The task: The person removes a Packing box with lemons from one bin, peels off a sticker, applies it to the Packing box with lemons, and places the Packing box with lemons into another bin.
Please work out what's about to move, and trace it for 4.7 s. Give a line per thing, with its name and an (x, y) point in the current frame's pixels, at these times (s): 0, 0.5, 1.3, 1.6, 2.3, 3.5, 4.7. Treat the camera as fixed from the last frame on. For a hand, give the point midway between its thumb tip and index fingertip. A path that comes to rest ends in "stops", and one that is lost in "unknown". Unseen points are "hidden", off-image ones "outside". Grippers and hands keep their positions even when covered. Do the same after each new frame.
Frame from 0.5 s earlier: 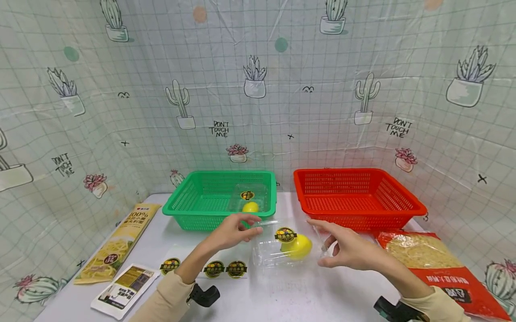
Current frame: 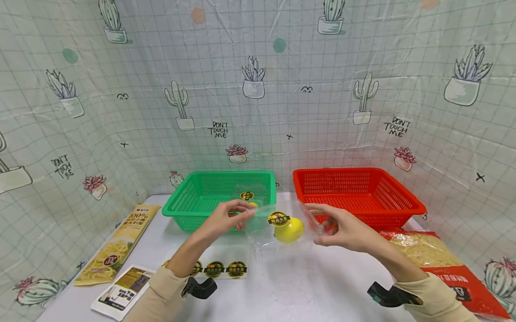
clear plastic box with lemon and sticker: (279, 229) (271, 210) (254, 197) (245, 193) (225, 190) (211, 193) (209, 201)
left hand: (257, 210) (252, 199) (236, 189) (228, 186) (213, 183) (197, 192) (198, 199)
right hand: (310, 223) (303, 200) (281, 182) (268, 182) (238, 188) (223, 197) (222, 202)

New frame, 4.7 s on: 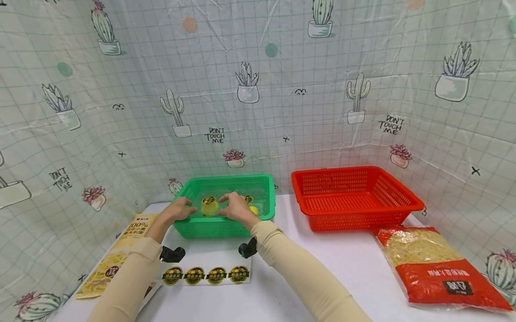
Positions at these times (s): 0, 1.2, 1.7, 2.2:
left hand: (197, 205) (198, 207) (199, 207) (212, 203)
right hand: (221, 207) (220, 209) (223, 207) (240, 208)

